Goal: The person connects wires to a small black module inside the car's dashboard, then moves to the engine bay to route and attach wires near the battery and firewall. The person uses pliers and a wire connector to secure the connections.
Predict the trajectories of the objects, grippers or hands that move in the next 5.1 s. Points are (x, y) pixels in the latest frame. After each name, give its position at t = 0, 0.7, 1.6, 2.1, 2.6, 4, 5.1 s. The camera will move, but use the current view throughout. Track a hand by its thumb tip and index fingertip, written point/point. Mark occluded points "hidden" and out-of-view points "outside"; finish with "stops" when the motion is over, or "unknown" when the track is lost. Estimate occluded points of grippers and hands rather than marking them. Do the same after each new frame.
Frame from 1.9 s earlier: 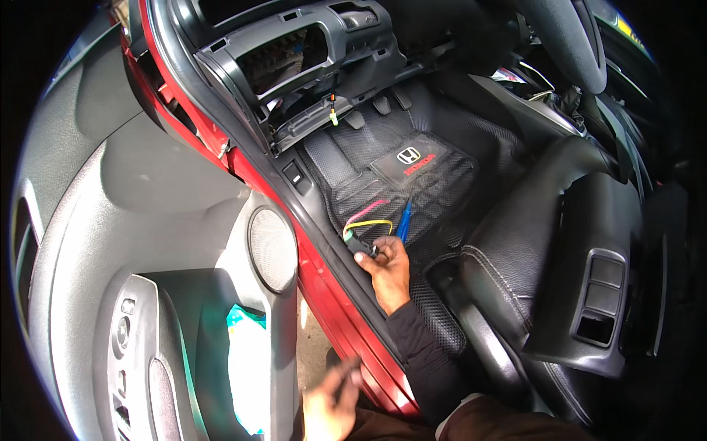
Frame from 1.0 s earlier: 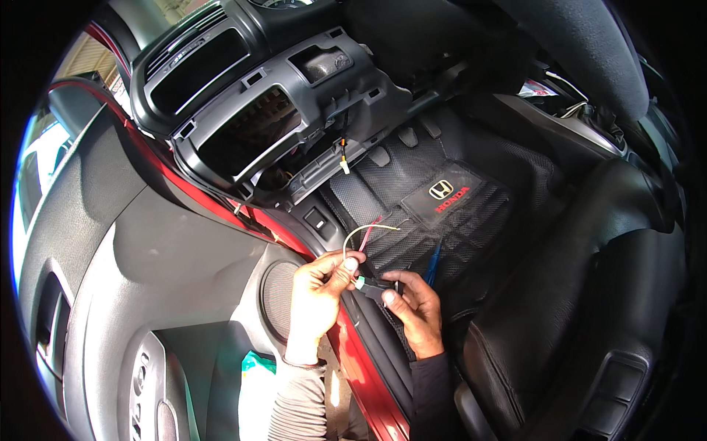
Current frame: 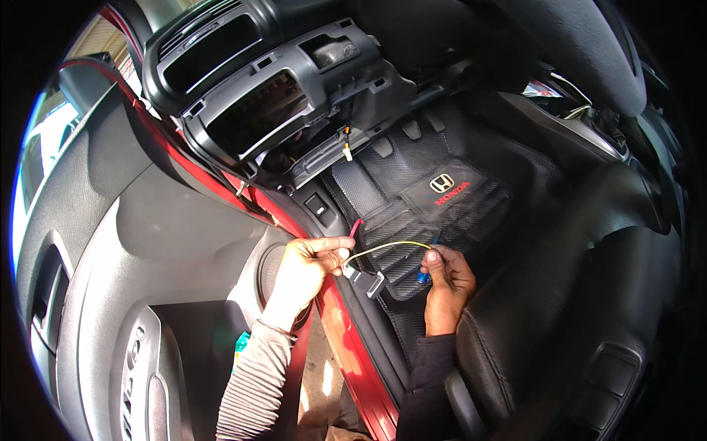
small black module with red and yellow wires: (363, 280) (356, 265) (361, 266) (359, 271) (361, 274) (380, 319) (374, 335)
left hand: (345, 254)/(352, 242) (334, 246)/(339, 235) (335, 248)/(332, 229) (331, 254)/(331, 238) (332, 256)/(334, 243) (388, 271)/(389, 277) (380, 281)/(384, 286)
right hand: (428, 252)/(430, 247) (440, 253)/(438, 252) (444, 256)/(440, 260) (434, 254)/(429, 256) (435, 255)/(430, 255) (409, 262)/(401, 261) (411, 263)/(408, 263)

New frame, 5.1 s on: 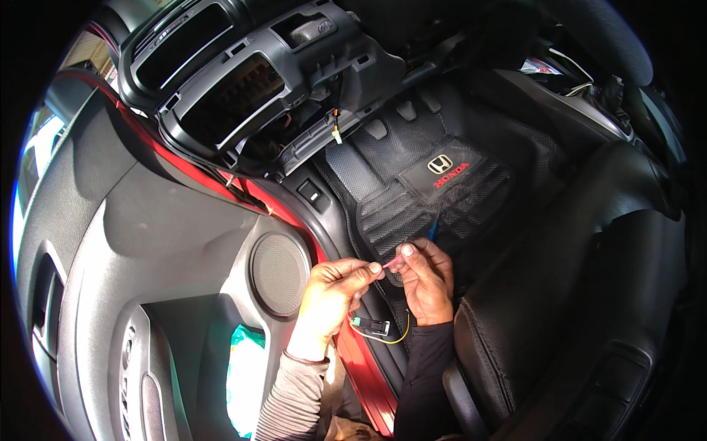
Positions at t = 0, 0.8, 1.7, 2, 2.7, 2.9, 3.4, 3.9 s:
small black module with red and yellow wires: (370, 325) (378, 327) (351, 197) (362, 295) (377, 339) (375, 332) (380, 305) (381, 296)
left hand: (374, 268)/(379, 274) (385, 280)/(393, 286) (289, 144)/(304, 138) (330, 227)/(339, 234) (376, 282)/(385, 283) (383, 284)/(385, 281) (343, 252)/(357, 247) (354, 239)/(351, 227)
right hand: (406, 249)/(404, 248) (412, 242)/(406, 249) (419, 243)/(393, 220) (420, 236)/(413, 221) (400, 251)/(401, 252) (403, 248)/(403, 251) (375, 266)/(358, 265) (365, 274)/(359, 269)

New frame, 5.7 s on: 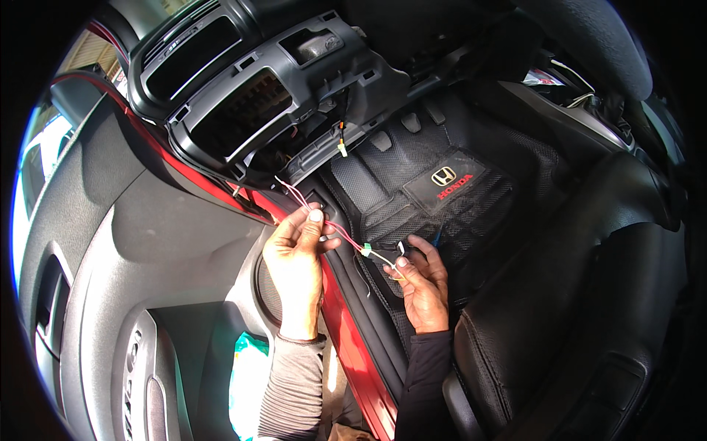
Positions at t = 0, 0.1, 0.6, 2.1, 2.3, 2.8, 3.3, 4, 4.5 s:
left hand: (315, 213)/(316, 206) (322, 217)/(322, 209) (386, 256)/(372, 232) (331, 195)/(333, 179) (324, 187)/(329, 172) (325, 187)/(330, 178) (329, 194)/(321, 177) (351, 261)/(357, 232) (358, 258)/(350, 248)
right hand: (404, 256)/(407, 239) (403, 259)/(412, 245) (412, 256)/(419, 249) (407, 262)/(411, 235) stops

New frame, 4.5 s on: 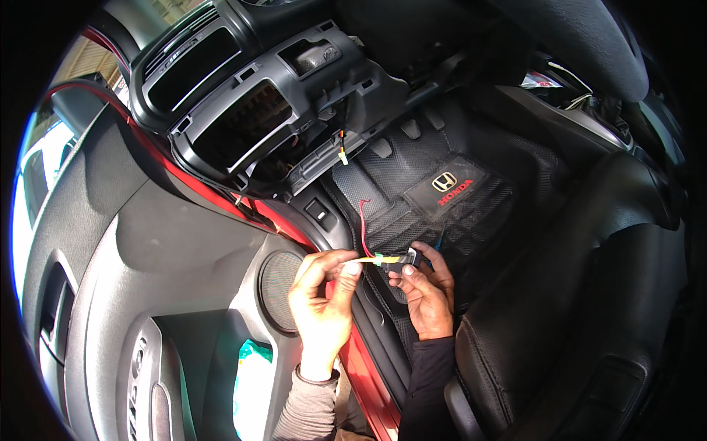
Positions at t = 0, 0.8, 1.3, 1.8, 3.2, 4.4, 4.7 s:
left hand: (359, 266)/(352, 256) (330, 256)/(321, 245) (308, 249)/(306, 240) (319, 248)/(308, 238) (308, 177)/(306, 176) (297, 180)/(306, 176) (304, 178)/(305, 175)

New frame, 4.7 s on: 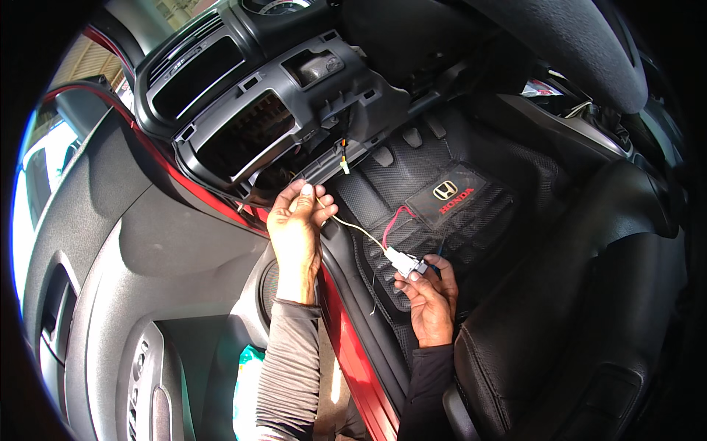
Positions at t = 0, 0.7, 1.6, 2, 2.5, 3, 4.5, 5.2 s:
small black module with red and yellow wires: (403, 261) (403, 263) (409, 264) (427, 261) (428, 259) (434, 267) (420, 267) (420, 267)
left hand: (306, 187)/(307, 183) (304, 192)/(307, 192) (317, 220)/(311, 209) (383, 281)/(370, 268) (386, 289)/(381, 274) (387, 288)/(382, 274) stops
right hand: (413, 274)/(426, 255) (412, 275)/(426, 256) (417, 275)/(431, 258) (431, 274)/(448, 262) (435, 271)/(446, 257) (441, 277)/(449, 264) (428, 276)/(435, 265) (430, 275)/(436, 264)

